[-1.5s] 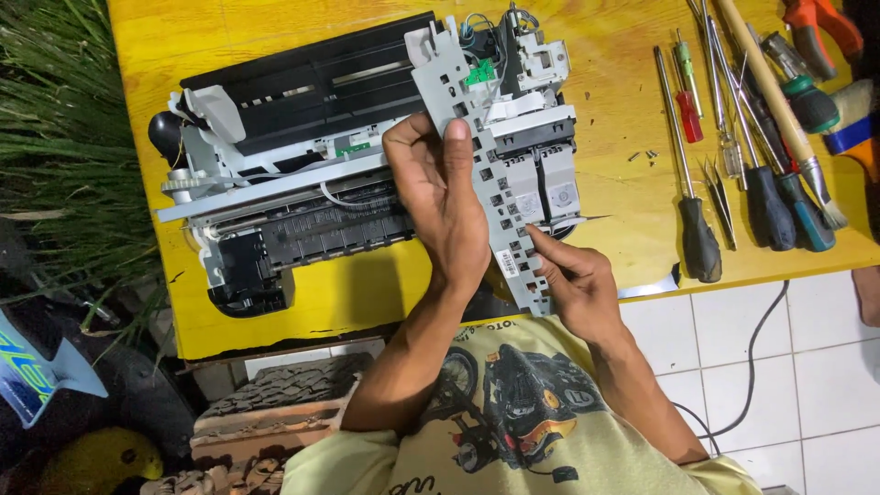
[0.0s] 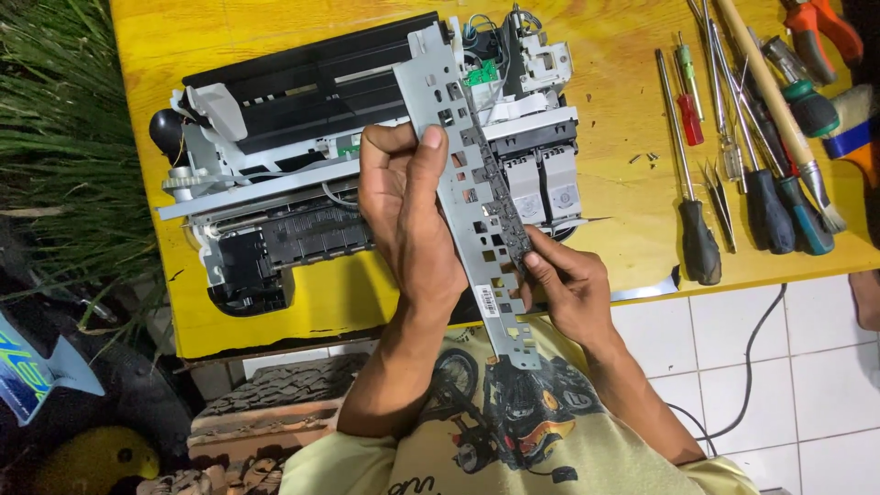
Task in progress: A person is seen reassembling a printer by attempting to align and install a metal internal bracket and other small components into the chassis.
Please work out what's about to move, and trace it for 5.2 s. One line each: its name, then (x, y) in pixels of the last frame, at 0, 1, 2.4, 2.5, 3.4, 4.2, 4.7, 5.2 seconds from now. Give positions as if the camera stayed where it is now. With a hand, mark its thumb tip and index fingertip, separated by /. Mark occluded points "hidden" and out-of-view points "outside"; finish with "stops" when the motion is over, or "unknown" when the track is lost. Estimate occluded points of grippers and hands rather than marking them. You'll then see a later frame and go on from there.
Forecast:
perforated gray metal bracket: (472, 206) (461, 229) (448, 230) (447, 230) (464, 197) (472, 187) (462, 198) (463, 200)
dark gray plastic roller strip: (496, 186) (498, 180) (513, 172) (510, 174) (508, 203) (496, 193) (486, 177) (487, 181)
left hand: (442, 138)/(427, 150) (436, 139)/(431, 147) (420, 147)/(423, 153) (418, 150)/(421, 153) (438, 147)/(423, 163) (453, 146)/(438, 112) (437, 147)/(403, 96) (438, 154)/(401, 99)
right hand: (529, 261)/(520, 229) (536, 261)/(529, 232) (567, 245)/(553, 222) (559, 247)/(546, 224) (534, 262)/(523, 239) (513, 270)/(496, 244) (517, 264)/(504, 240) (513, 261)/(500, 237)

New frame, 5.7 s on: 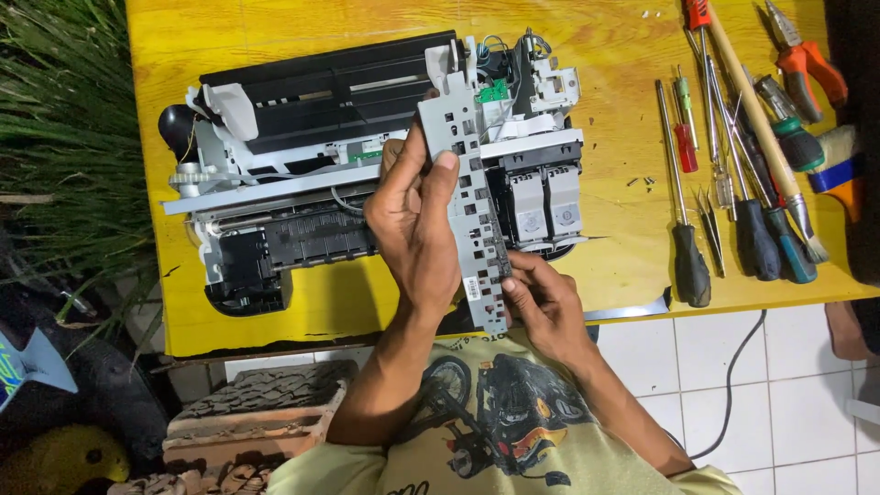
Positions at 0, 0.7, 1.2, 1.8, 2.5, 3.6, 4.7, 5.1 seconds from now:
perforated gray metal bracket: (467, 203) (458, 202) (450, 184) (450, 181) (453, 181) (446, 178) stops
dark gray plastic roller strip: (490, 209) hidden hidden hidden (472, 169) hidden hidden (465, 173)
left hand: (458, 157)/(431, 104) (425, 150)/(418, 102) (421, 146)/(414, 105) (435, 153)/(408, 78) (455, 163)/(441, 99) (426, 150)/(439, 108) (438, 157)/(453, 106) (440, 167)/(455, 108)
right hand: (507, 280)/(493, 260) (522, 289)/(498, 282) (504, 294)/(491, 275) (508, 294)/(498, 276) (509, 286)/(502, 275) (512, 285)/(499, 286) (506, 284)/(497, 302) (506, 282)/(495, 292)

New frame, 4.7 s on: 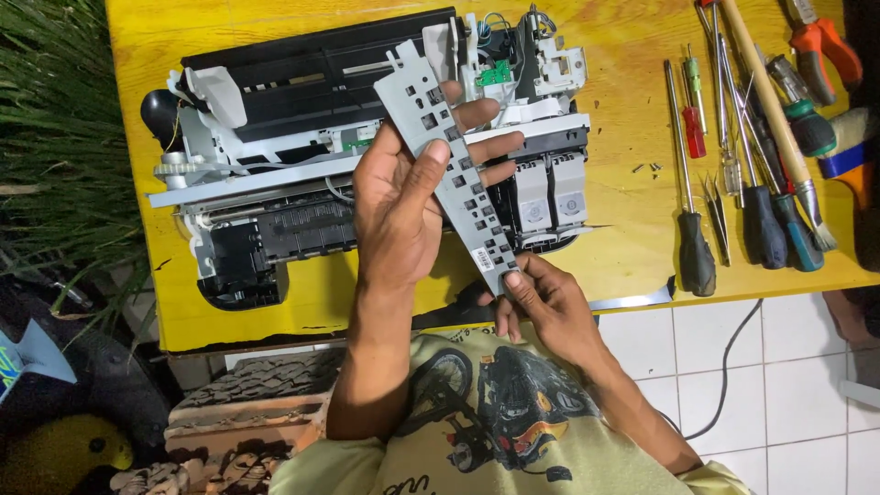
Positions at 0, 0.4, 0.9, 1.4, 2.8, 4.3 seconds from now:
perforated gray metal bracket: (447, 169) (442, 171) (439, 167) (434, 164) stops
dark gray plastic roller strip: hidden (465, 162) (464, 170) (458, 168) hidden (447, 162)
left hand: (437, 146)/(452, 91) (439, 157)/(455, 93) (439, 151)/(439, 88) (431, 145)/(422, 81) (431, 142)/(423, 86) (444, 176)/(444, 130)
right hand: (508, 277)/(499, 295) (508, 275)/(496, 285) (505, 275)/(494, 290) (506, 275)/(503, 284) (498, 281)/(498, 290) (514, 278)/(498, 271)

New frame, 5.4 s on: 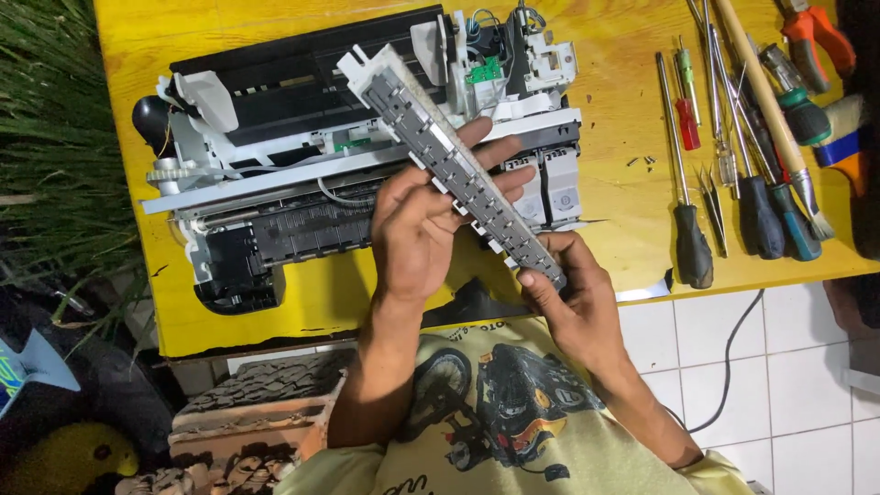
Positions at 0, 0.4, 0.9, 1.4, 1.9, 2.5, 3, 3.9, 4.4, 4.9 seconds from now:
perforated gray metal bracket: (454, 165) (452, 164) (456, 162) (468, 163) (466, 160) (467, 155) (480, 150) (483, 161) (491, 204) (498, 216)
dark gray plastic roller strip: (458, 177) (450, 178) (447, 176) (450, 181) (449, 178) (452, 177) (466, 172) (474, 178) (479, 218) (486, 230)
left hand: (450, 196)/(485, 169) (467, 178)/(475, 146) (460, 179)/(463, 118) (455, 170)/(468, 116) (455, 171)/(465, 121) (471, 188)/(471, 121) (476, 181)/(484, 115) (456, 160)/(479, 111) (460, 176)/(488, 109) (475, 195)/(507, 134)
right hand: (523, 273)/(529, 254) (518, 269)/(533, 244) (532, 264)/(540, 236) (547, 257)/(534, 252) (523, 271)/(529, 249) (525, 270)/(527, 253) (545, 265)/(517, 244) (512, 290)/(498, 263) (514, 306)/(502, 285) (511, 303)/(499, 284)

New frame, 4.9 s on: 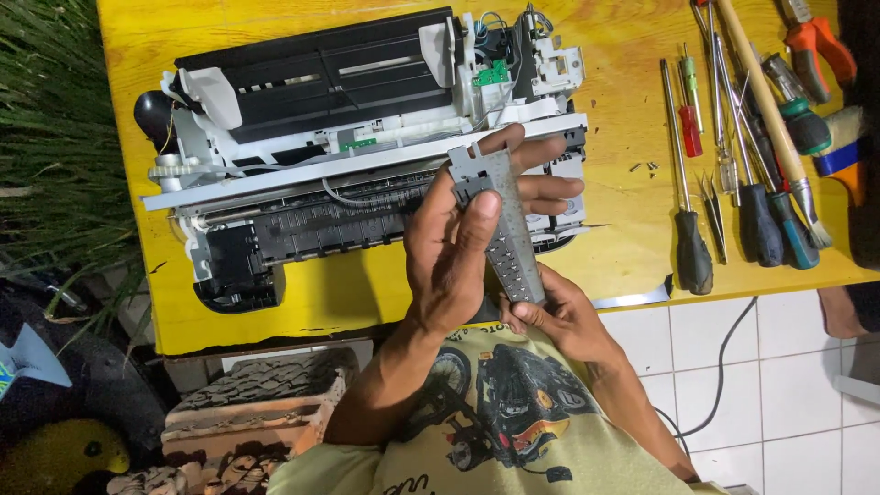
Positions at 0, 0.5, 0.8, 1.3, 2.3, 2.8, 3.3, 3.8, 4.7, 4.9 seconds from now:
perforated gray metal bracket: (506, 220) (511, 223) (511, 223) (509, 220) (477, 182) (463, 176) (453, 175) (446, 171) (495, 195) (501, 202)
dark gray plastic roller strip: (494, 234) (500, 239) (500, 240) (496, 235) (462, 191) (453, 188) (446, 180) (465, 182) (643, 158) (692, 135)
left hand: (489, 199)/(520, 139) (506, 210)/(526, 144) (499, 210)/(526, 144) (494, 203)/(522, 139) (480, 150)/(490, 101) (465, 149)/(474, 101) (457, 144)/(474, 101) (454, 137)/(472, 96) (536, 208)/(527, 131) (531, 209)/(534, 137)
right hand: (515, 307)/(503, 288) (513, 308)/(503, 300) (513, 307)/(501, 299) (514, 309)/(499, 295) (531, 315)/(486, 304) (527, 311)/(494, 274) (520, 293)/(491, 286) (557, 272)/(555, 257) (760, 150)/(749, 148) (829, 82)/(805, 77)

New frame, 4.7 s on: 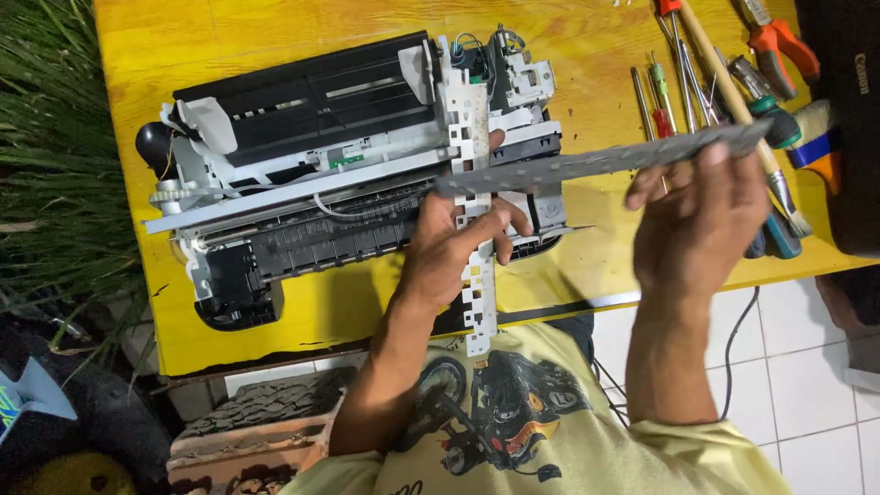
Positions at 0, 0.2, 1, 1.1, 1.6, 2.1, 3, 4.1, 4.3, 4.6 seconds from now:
perforated gray metal bracket: (472, 203) (478, 210) (489, 199) (489, 199) (487, 199) (488, 198) (499, 201) (530, 203) (565, 190) (500, 137)
dark gray plastic roller strip: (605, 161) (647, 137) (517, 185) (517, 185) (515, 184) (505, 194) (501, 207) (510, 231) (552, 205) (505, 159)
left hand: (510, 213)/(498, 143) (505, 214)/(506, 148) (476, 150)/(547, 169) (475, 149)/(546, 170) (469, 150)/(541, 167) (467, 146)/(533, 179) (502, 168)/(530, 133) (551, 197)/(577, 188) (469, 143)/(553, 184) (432, 202)/(482, 162)
right hand: (707, 147)/(699, 146) (758, 82)/(741, 79) (534, 107)/(538, 97) (532, 107)/(534, 99) (533, 108)/(537, 105) (518, 132)/(513, 117) (518, 153)/(536, 95) (583, 153)/(597, 152) (674, 152)/(673, 152) (642, 207)/(630, 228)

